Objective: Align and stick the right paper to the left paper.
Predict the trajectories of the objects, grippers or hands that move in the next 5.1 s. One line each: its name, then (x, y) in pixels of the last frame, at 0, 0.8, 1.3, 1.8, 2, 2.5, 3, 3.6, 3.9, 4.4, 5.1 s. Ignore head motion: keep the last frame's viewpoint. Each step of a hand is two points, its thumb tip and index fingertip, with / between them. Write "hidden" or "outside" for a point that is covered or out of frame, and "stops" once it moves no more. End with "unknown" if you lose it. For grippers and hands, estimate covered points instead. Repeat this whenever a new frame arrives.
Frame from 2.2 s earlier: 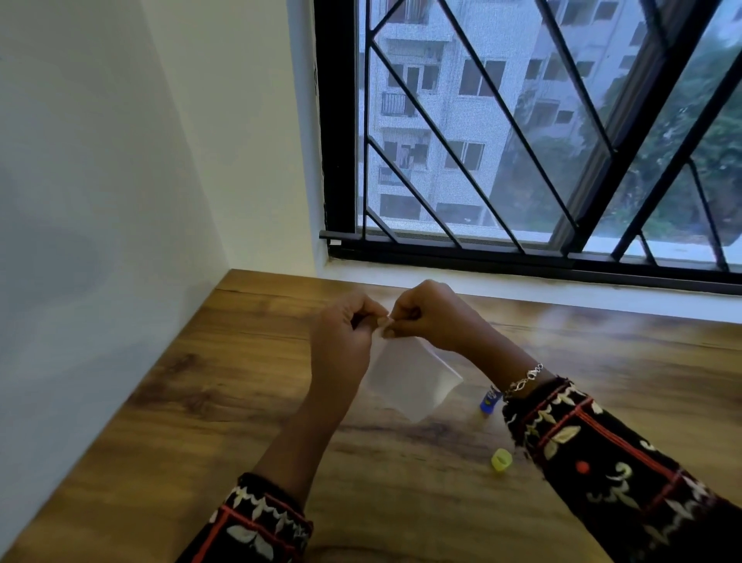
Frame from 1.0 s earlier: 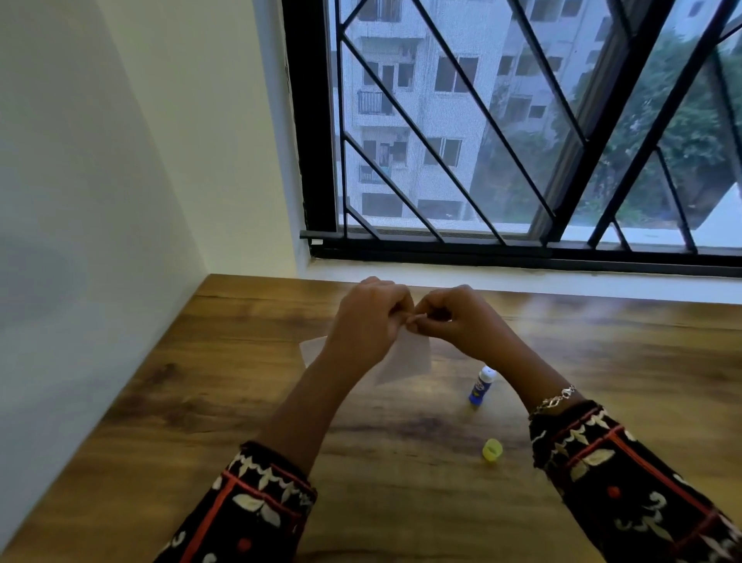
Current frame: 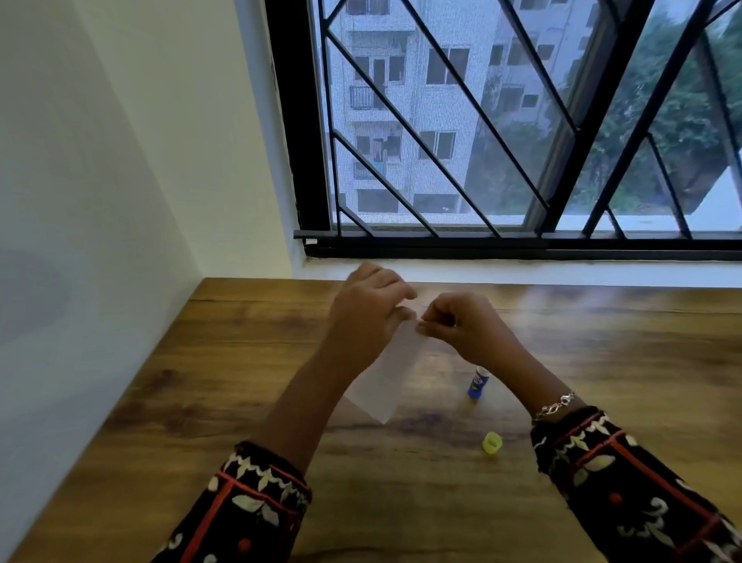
white paper sheets: (380, 358) (395, 347) (389, 324) (395, 317) (382, 311) (386, 306) (389, 304) (387, 318) (378, 347) (379, 389) (375, 392)
left hand: (408, 307)/(406, 294) (404, 285)/(401, 289) (371, 267)/(370, 270) (405, 281)/(403, 260) (430, 279)/(428, 278) (416, 258)/(418, 262) (402, 275)/(398, 269) (357, 281)/(343, 267) (330, 342)/(332, 333) (339, 391)/(339, 380) (370, 397)/(368, 369)
right hand: (415, 324)/(418, 326) (417, 330)/(432, 339) (439, 346)/(438, 346) (440, 304)/(438, 308) (439, 289)/(440, 295) (433, 301)/(450, 314) (441, 312)/(447, 323) (430, 310)/(434, 322) (418, 347)/(415, 349) (416, 386)/(420, 373) (390, 398)/(390, 366)

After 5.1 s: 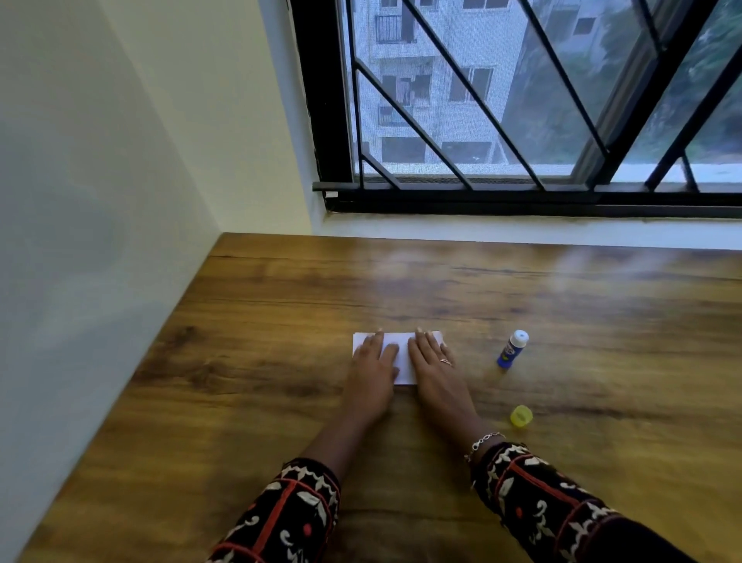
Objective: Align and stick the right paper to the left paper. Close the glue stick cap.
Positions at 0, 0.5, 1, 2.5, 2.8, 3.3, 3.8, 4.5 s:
blue glue stick: (512, 349) (512, 349) (512, 349) (514, 343) (513, 334) (498, 327) (496, 325) (499, 334)
left hand: (392, 362)/(390, 333) (403, 366)/(396, 329) (402, 365)/(394, 329) (521, 347)/(515, 331) (518, 341)/(528, 320) (506, 333)/(504, 320) (504, 334)/(497, 321) (506, 341)/(503, 331)
right hand: (413, 364)/(414, 331) (411, 368)/(422, 331) (409, 393)/(428, 349) (531, 394)/(542, 347) (505, 357)/(500, 328) (474, 352)/(476, 335) (473, 348)/(469, 328) (470, 357)/(474, 333)

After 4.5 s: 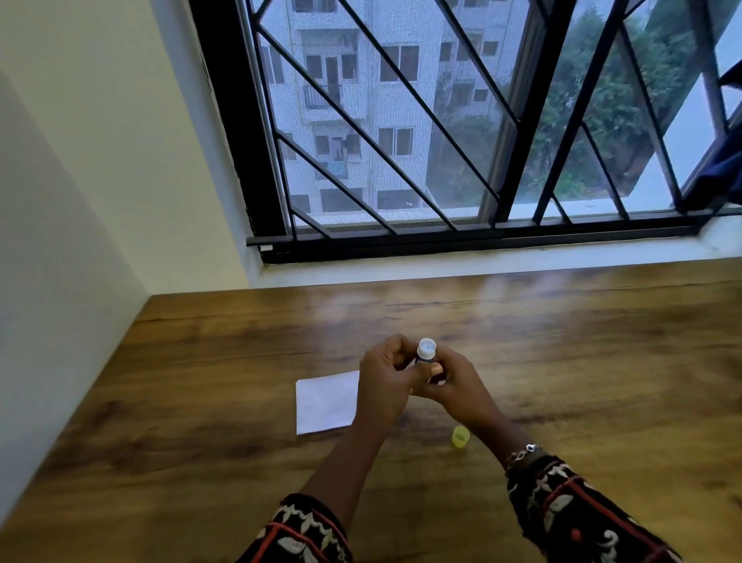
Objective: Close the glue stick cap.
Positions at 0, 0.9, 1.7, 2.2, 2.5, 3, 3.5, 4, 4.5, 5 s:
blue glue stick: (423, 360) (420, 365) (420, 373) (419, 375) (421, 374) (420, 373) (422, 378) (422, 379) (417, 383) (442, 382)
yellow glue stick cap: (460, 436) (460, 436) (460, 436) (461, 420) (459, 363) (436, 363) (438, 364) (432, 366) (424, 373) (451, 364)
left hand: (432, 366)/(427, 357) (429, 370)/(416, 360) (429, 380)/(417, 369) (432, 381)/(420, 369) (436, 380)/(423, 371) (442, 377)/(432, 366) (444, 388)/(431, 383) (439, 390)/(424, 385) (429, 389)/(418, 387) (395, 394)/(351, 340)
right hand: (405, 386)/(406, 363) (410, 391)/(410, 377) (480, 425)/(449, 405) (461, 419)/(450, 408) (452, 370)/(444, 344) (434, 364)/(419, 351) (416, 369)/(440, 354) (419, 369)/(426, 358) (407, 387)/(419, 378) (433, 378)/(449, 371)

